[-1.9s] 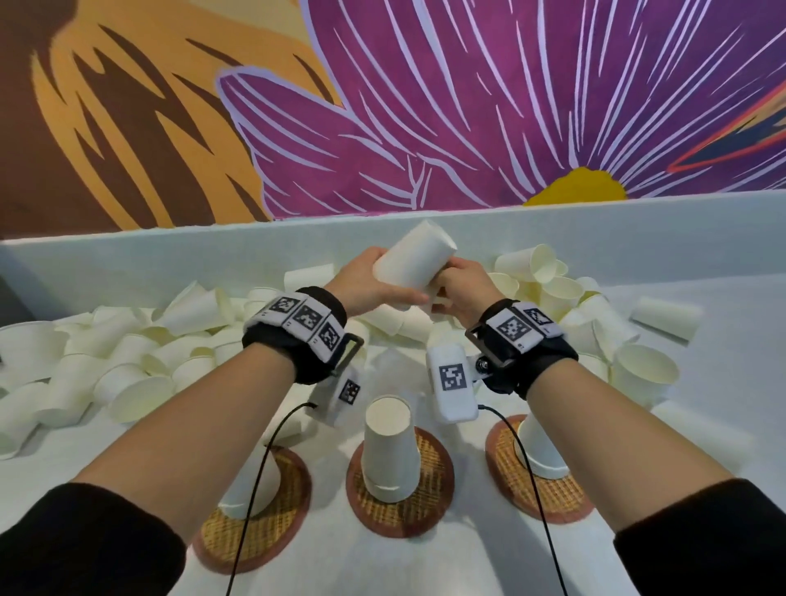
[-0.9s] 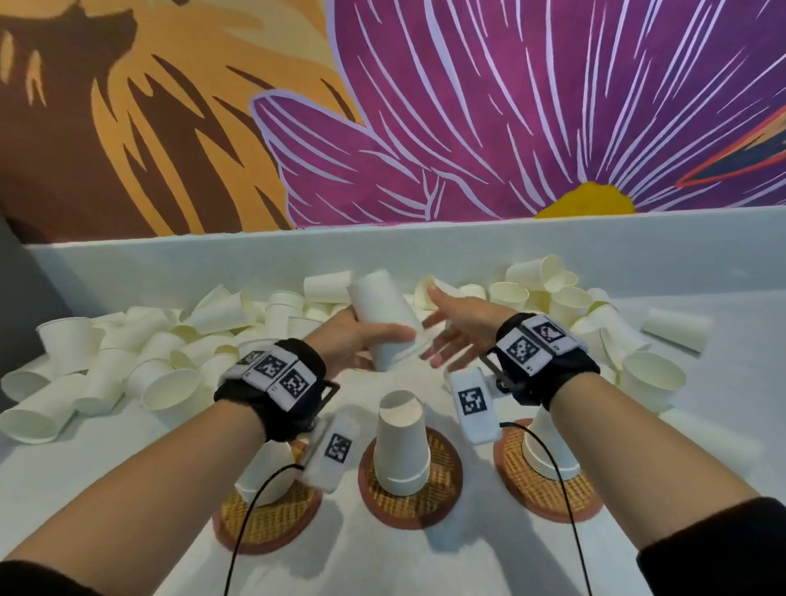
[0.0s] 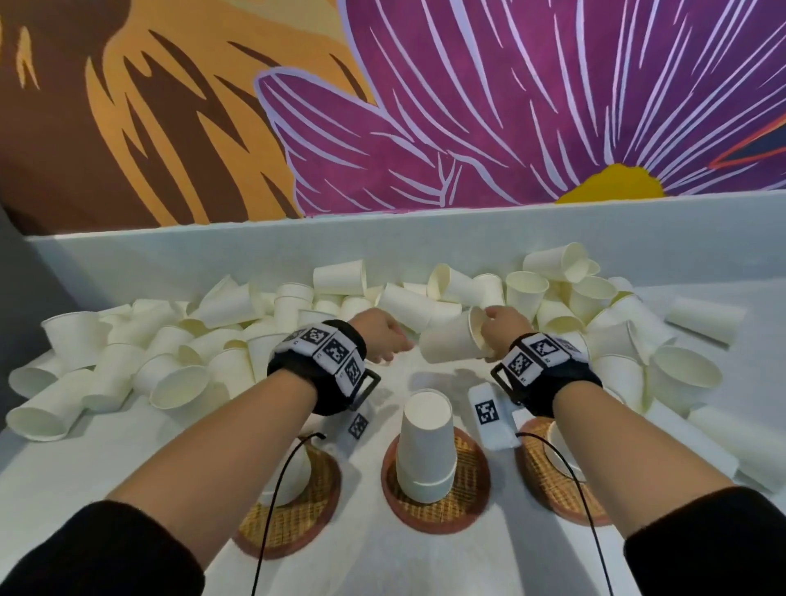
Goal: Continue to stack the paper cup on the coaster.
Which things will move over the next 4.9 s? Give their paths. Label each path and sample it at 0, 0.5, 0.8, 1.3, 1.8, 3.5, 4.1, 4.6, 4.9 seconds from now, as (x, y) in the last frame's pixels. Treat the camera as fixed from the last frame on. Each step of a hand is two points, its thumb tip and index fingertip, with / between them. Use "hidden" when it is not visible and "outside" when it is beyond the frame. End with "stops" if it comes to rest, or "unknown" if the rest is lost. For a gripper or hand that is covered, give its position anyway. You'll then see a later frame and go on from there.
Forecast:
white paper cup: (452, 337) (432, 311) (448, 324) (429, 314) (420, 319) (545, 299) hidden hidden hidden
white paper cup: hidden hidden hidden hidden (417, 372) (491, 286) (611, 370) (591, 426) (591, 426)
left hand: (415, 342)/(403, 339) (428, 343)/(417, 317) (383, 344)/(382, 322) (393, 322)/(387, 308) (404, 353)/(397, 360) (479, 304)/(482, 261) (659, 373)/(644, 315) (662, 364)/(609, 380) (599, 331)/(586, 334)
right hand: (481, 320)/(473, 318) (443, 299)/(446, 303) (481, 315)/(475, 315) (459, 295)/(457, 299) (443, 300)/(431, 303) (544, 295)/(541, 286) (626, 365)/(631, 381) (654, 382)/(647, 382) (667, 368)/(670, 350)

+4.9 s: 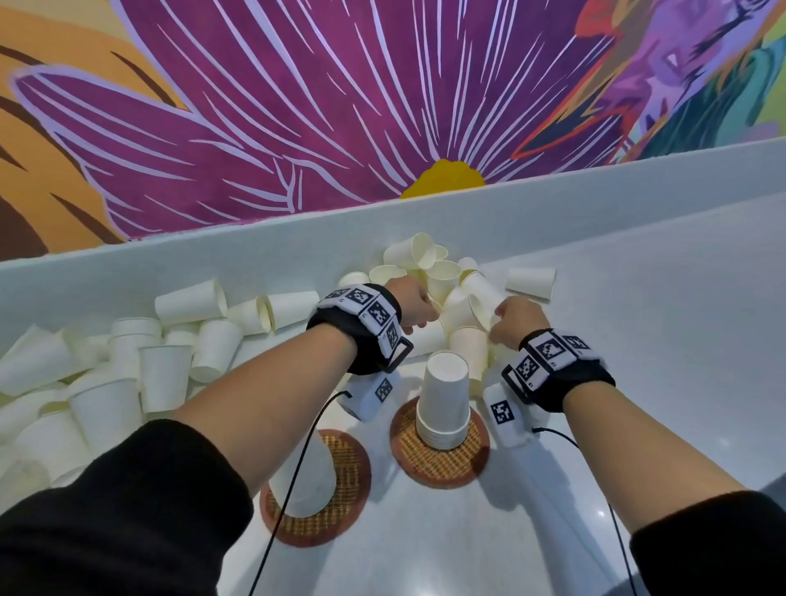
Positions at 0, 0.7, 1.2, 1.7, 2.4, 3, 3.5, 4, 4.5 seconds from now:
white paper cup: (484, 294) (462, 299) (458, 294) (366, 274) hidden hidden hidden hidden hidden
white paper cup: (425, 339) (419, 332) (411, 311) (325, 279) (40, 458) (92, 521) stops
white paper cup: (305, 356) (305, 356) (305, 356) (305, 356) (305, 356) (305, 356) (254, 370) (242, 357) (217, 340)
white paper cup: hidden hidden hidden hidden hidden (313, 355) (302, 366) (294, 373) (287, 294)
left hand: (437, 311)/(430, 315) (410, 343)/(405, 309) (400, 335)/(395, 311) (338, 293)/(321, 261) (94, 403)/(69, 380) (229, 371)/(196, 362) (279, 405)/(244, 375) (273, 386)/(233, 367) (249, 367)/(220, 334)
right hand: (497, 330)/(499, 314) (489, 277)/(483, 287) (490, 279)/(479, 287) (361, 254)/(351, 259) (243, 339)/(262, 345) (323, 354)/(322, 325) (317, 380)/(303, 345) (295, 381)/(303, 354) (321, 283)/(315, 287)

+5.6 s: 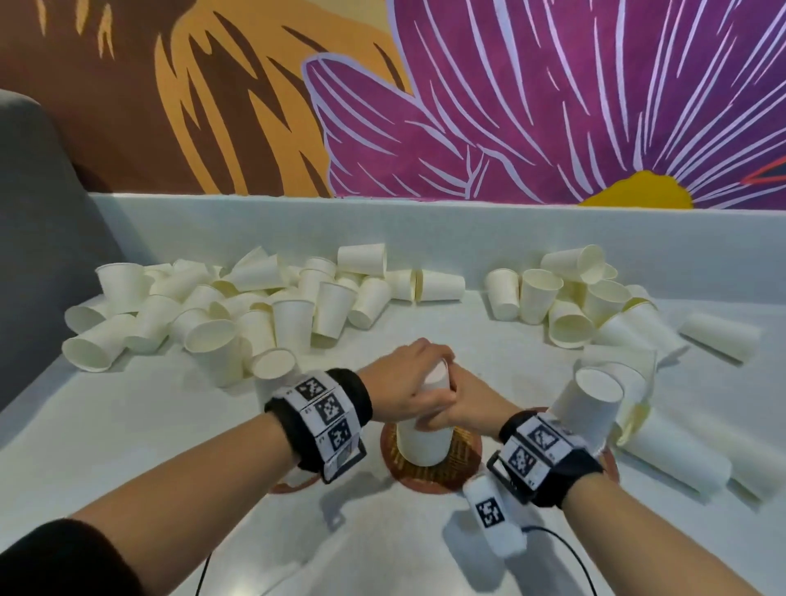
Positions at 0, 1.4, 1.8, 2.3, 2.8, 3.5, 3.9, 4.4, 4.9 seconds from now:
white paper cup: (427, 399) (415, 422) stops
white paper cup: (255, 334) (255, 334) (248, 318) (246, 302) hidden hidden hidden hidden hidden
white paper cup: hidden hidden (305, 341) (275, 295) (254, 329) (274, 376) stops
white paper cup: hidden hidden hidden hidden hidden (262, 338) (268, 342) (270, 315) (275, 268)
white paper cup: (292, 324) (292, 324) (292, 324) (292, 324) (292, 324) (292, 324) (298, 324) (314, 313) (336, 293)
left hand: (456, 395)/(452, 355) (235, 339)/(231, 337) (224, 281)/(226, 284) (249, 275)/(258, 282) (264, 344)/(274, 353) (260, 339)/(264, 342) (274, 332)/(256, 310) (249, 288)/(250, 298) (245, 266)/(251, 264)
right hand: (416, 429)/(415, 372) (322, 357)/(329, 349) (323, 369)/(337, 343) (260, 296)/(287, 279) (229, 342)/(238, 300) (242, 348)/(273, 309) (295, 310)/(288, 288) (310, 277)/(320, 289) (296, 304)/(341, 269)

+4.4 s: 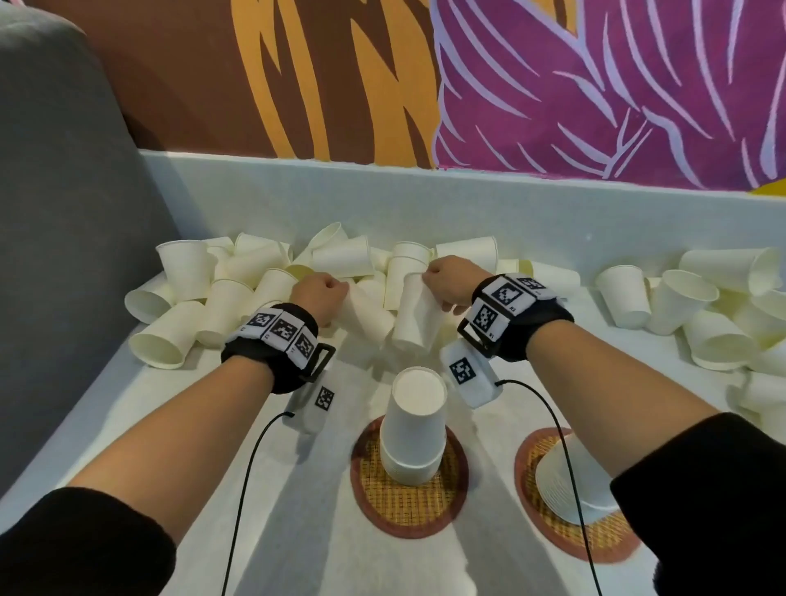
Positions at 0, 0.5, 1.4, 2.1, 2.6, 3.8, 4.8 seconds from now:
white paper cup: (366, 313) (379, 260) (509, 236) hidden hidden hidden hidden
white paper cup: (418, 313) (451, 293) (559, 232) (667, 399) (610, 455) (616, 459) (616, 459)
white paper cup: hidden hidden hidden hidden (479, 314) (583, 325) outside
white paper cup: hidden hidden (527, 335) (527, 335) (527, 335) (633, 309) hidden
left hand: (344, 281)/(341, 292) (347, 258)/(349, 254) (521, 214)/(511, 215) (506, 338)/(476, 307) (490, 333)/(446, 304) (561, 315)/(548, 303) outside
right hand: (426, 275)/(428, 287) (423, 314)/(459, 265) (578, 241)/(592, 210) (675, 433)/(650, 372) (621, 506)/(582, 428) (728, 311)/(708, 311) outside

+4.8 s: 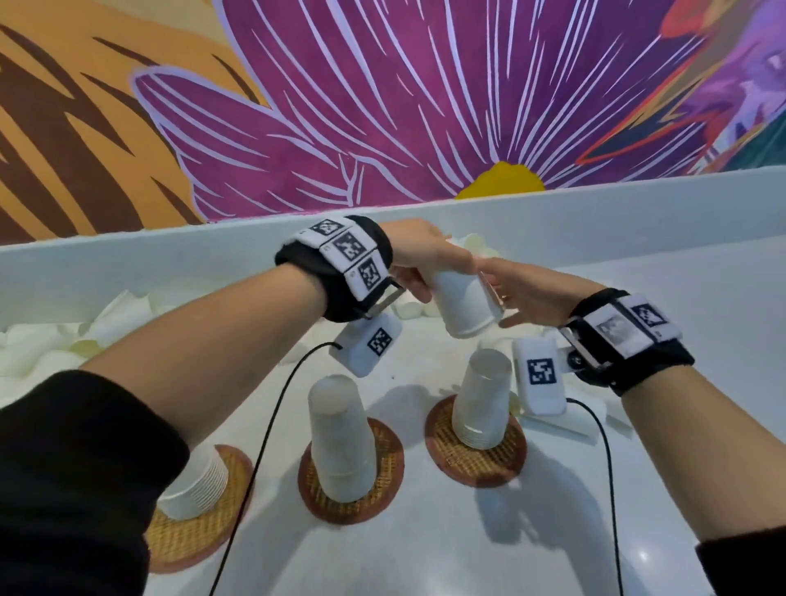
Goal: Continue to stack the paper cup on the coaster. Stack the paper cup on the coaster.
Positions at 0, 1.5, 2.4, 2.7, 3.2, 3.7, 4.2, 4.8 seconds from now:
white paper cup: (156, 444) (156, 444) (156, 444) (156, 444) (176, 419) (174, 391) stops
white paper cup: (338, 421) (348, 402) (331, 368) (328, 367) (298, 364) (275, 362) stops
white paper cup: (464, 299) (443, 361) (439, 353) stops
round woven coaster: (351, 471) (357, 443) (338, 423) (335, 424) (312, 417) (296, 416) stops
round woven coaster: (475, 440) (439, 417) (419, 407) stops
round woven coaster: (196, 510) (196, 510) (196, 510) (196, 510) (188, 468) (164, 439) stops
left hand: (478, 264)/(457, 271) (356, 418)/(369, 380) (361, 365)/(347, 313) (206, 432)/(234, 373) (174, 434)/(200, 387) (154, 297)/(157, 315) (92, 428)/(85, 391) (70, 403)/(57, 383)
right hand: (461, 266)/(452, 283) (430, 387)/(433, 337) (396, 317)/(422, 268) (308, 375)/(315, 309) (283, 378)/(286, 324) (212, 319)/(227, 288) (35, 391)/(25, 389) (56, 430)/(77, 404)

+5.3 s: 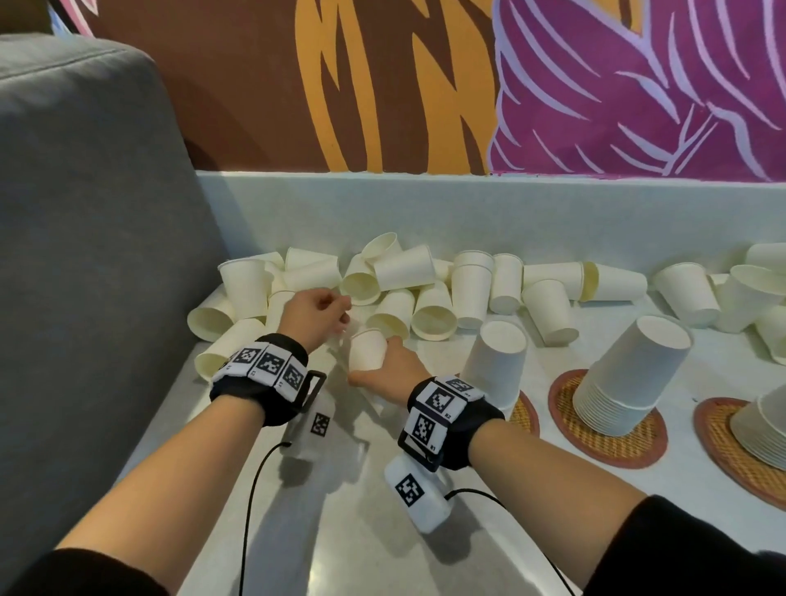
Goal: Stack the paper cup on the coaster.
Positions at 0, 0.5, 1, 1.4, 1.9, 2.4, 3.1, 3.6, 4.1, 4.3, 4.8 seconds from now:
white paper cup: (367, 353) (366, 367) (376, 378) (395, 373) (409, 382) (410, 372) (607, 286) (505, 361) (506, 355) stops
white paper cup: hidden (358, 321) (360, 343) (386, 347) (400, 361) (391, 348) hidden hidden hidden hidden hidden
white paper cup: (392, 316) (392, 316) (392, 316) (392, 316) (433, 320) (496, 375) hidden hidden hidden hidden hidden
white paper cup: hidden (288, 318) (288, 318) (288, 318) (288, 318) (288, 318) (288, 318) (288, 318) (288, 318) (288, 318) (304, 309)
left hand: (347, 297)/(348, 308) (364, 325)/(316, 311) (349, 300)/(349, 315) (377, 318)/(379, 312) (397, 320)/(410, 310) (375, 321)/(391, 321) (623, 363)/(600, 250) (539, 411)/(511, 353) (405, 354)/(398, 338) (330, 337)/(322, 326) (316, 327)/(288, 312)
right hand: (346, 377)/(384, 343) (352, 392)/(379, 351) (355, 401)/(382, 351) (370, 378)/(403, 332) (383, 394)/(415, 345) (377, 389)/(406, 330) (562, 287)/(547, 285) (526, 368)/(508, 362) (502, 269)/(481, 245) (390, 304)/(372, 301) (324, 330)/(340, 327)

